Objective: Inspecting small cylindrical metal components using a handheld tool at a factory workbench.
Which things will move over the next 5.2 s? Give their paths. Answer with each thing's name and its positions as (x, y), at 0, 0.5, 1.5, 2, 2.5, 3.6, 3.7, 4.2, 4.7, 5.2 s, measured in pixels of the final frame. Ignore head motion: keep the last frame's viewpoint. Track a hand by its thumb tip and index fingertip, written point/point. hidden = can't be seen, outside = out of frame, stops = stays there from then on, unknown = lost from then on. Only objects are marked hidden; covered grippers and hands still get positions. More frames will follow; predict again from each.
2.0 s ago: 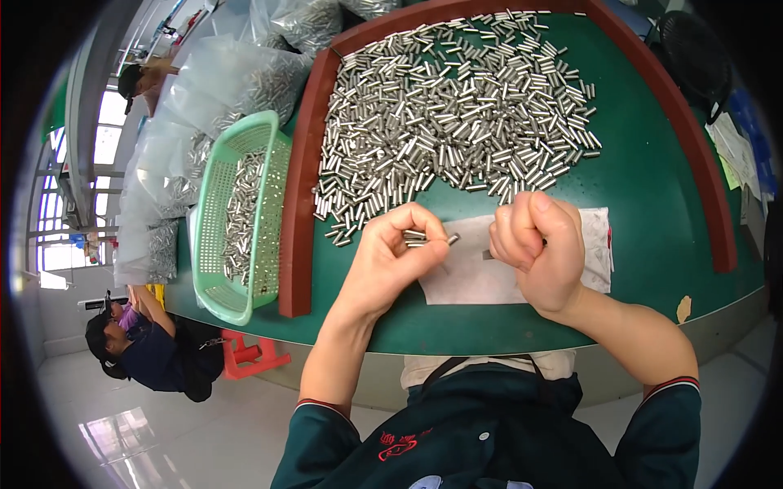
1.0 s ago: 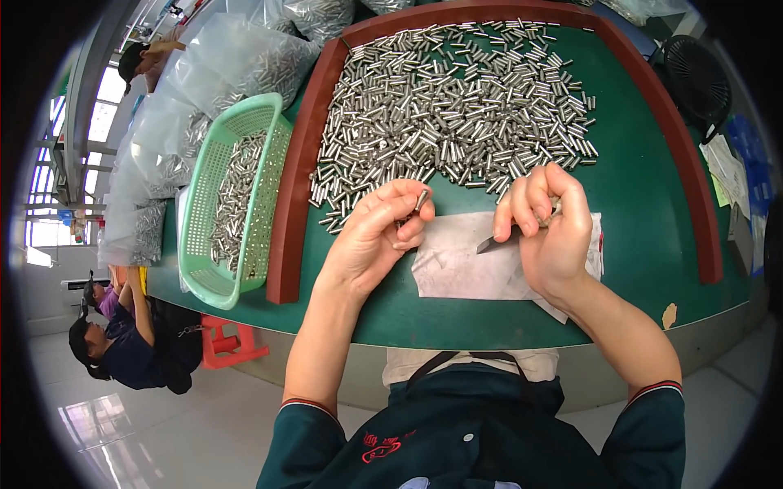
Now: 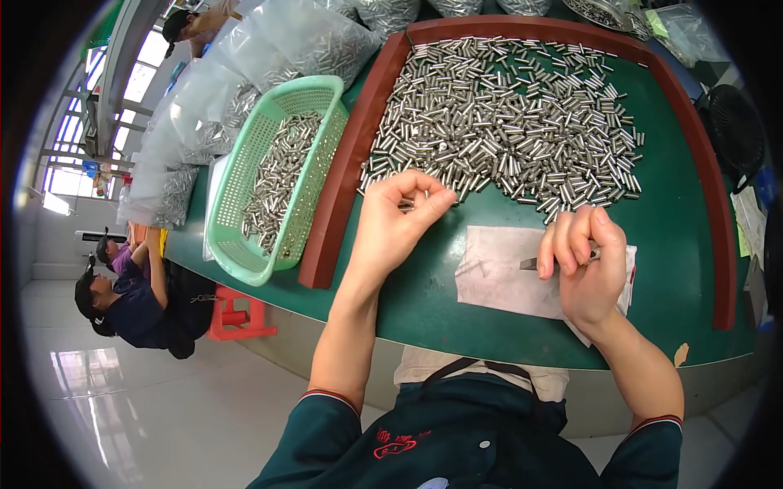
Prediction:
handful of small metal cylinders: (407, 202) hidden hidden hidden (461, 243) hidden hidden (466, 265) (470, 266) (458, 220)
small metal cylinder: hidden hidden (513, 263) (514, 267) (507, 247) hidden hidden hidden hidden hidden
small metal cylinder: hidden hidden hidden hidden hidden hidden (470, 205) (511, 257) (513, 258) (492, 222)
left hand: (447, 196)/(442, 200) (472, 226)/(469, 218) (502, 268)/(496, 262) (502, 271)/(495, 267) (499, 248)/(493, 248) (460, 208)/(447, 204) (462, 212)/(455, 208) (496, 261)/(492, 255) (500, 262)/(494, 259) (485, 227)/(482, 229)

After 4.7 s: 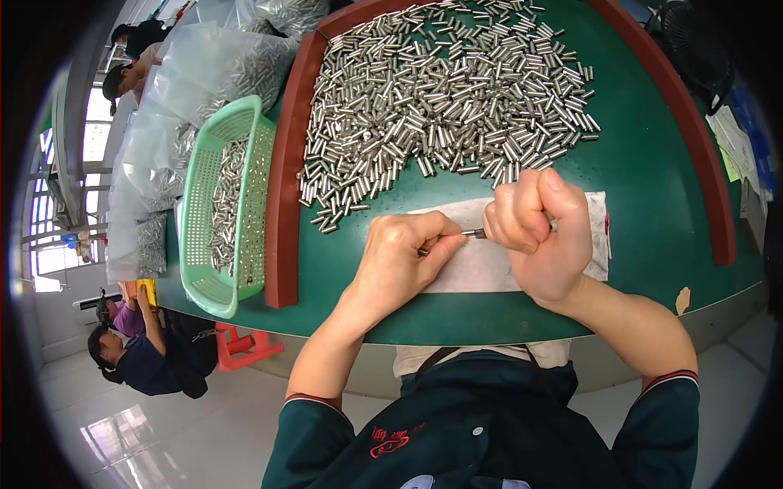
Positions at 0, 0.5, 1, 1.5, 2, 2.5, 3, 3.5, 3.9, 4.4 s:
handful of small metal cylinders: (423, 251) (393, 207) (382, 212) (364, 193) hidden hidden hidden hidden hidden (401, 211)
small metal cylinder: (469, 232) (431, 200) (400, 173) hidden hidden hidden hidden hidden hidden hidden
small metal cylinder: hidden hidden hidden hidden (424, 190) (469, 239) (467, 239) (467, 241) (468, 239) (429, 214)
left hand: (455, 240)/(448, 237) (424, 208)/(421, 211) (389, 180)/(397, 178) (383, 165)/(402, 178) (416, 194)/(408, 189) (454, 244)/(446, 240) (455, 243)/(443, 241) (454, 246)/(442, 244) (457, 246)/(446, 242) (412, 211)/(423, 204)
right hand: (541, 170)/(541, 233) (526, 167)/(534, 228) (532, 164)/(540, 225) (534, 162)/(540, 226) (527, 168)/(533, 227) (542, 166)/(545, 230) (536, 166)/(540, 228) (540, 166)/(543, 230) (525, 174)/(528, 239) (521, 176)/(532, 235)

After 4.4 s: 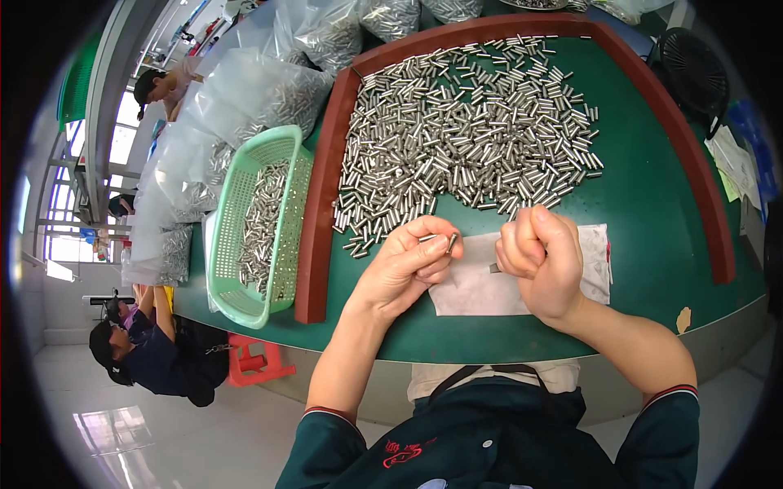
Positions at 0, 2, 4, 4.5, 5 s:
handful of small metal cylinders: (427, 240) (446, 275) (387, 232) hidden hidden
left hand: (437, 240)/(447, 234) (467, 267)/(461, 266) (365, 196)/(390, 210) (246, 204)/(225, 195) (411, 216)/(399, 218)

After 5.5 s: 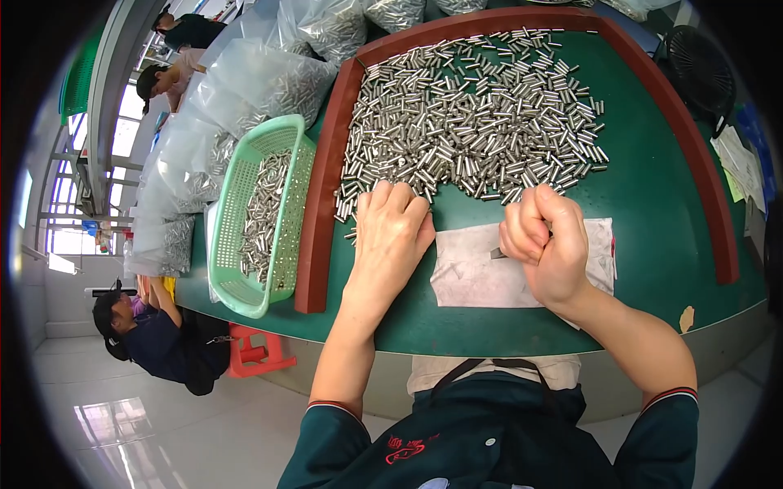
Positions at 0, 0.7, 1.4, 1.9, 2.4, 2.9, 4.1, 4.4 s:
small metal cylinder: hidden (426, 209) (461, 243) (476, 252) (477, 252) (479, 252) (478, 256) (482, 261)
left hand: (420, 219)/(419, 213) (425, 214)/(421, 207) (455, 248)/(452, 244) (469, 261)/(467, 254) (471, 261)/(468, 252) (473, 261)/(468, 253) (474, 264)/(474, 255) (476, 270)/(479, 254)

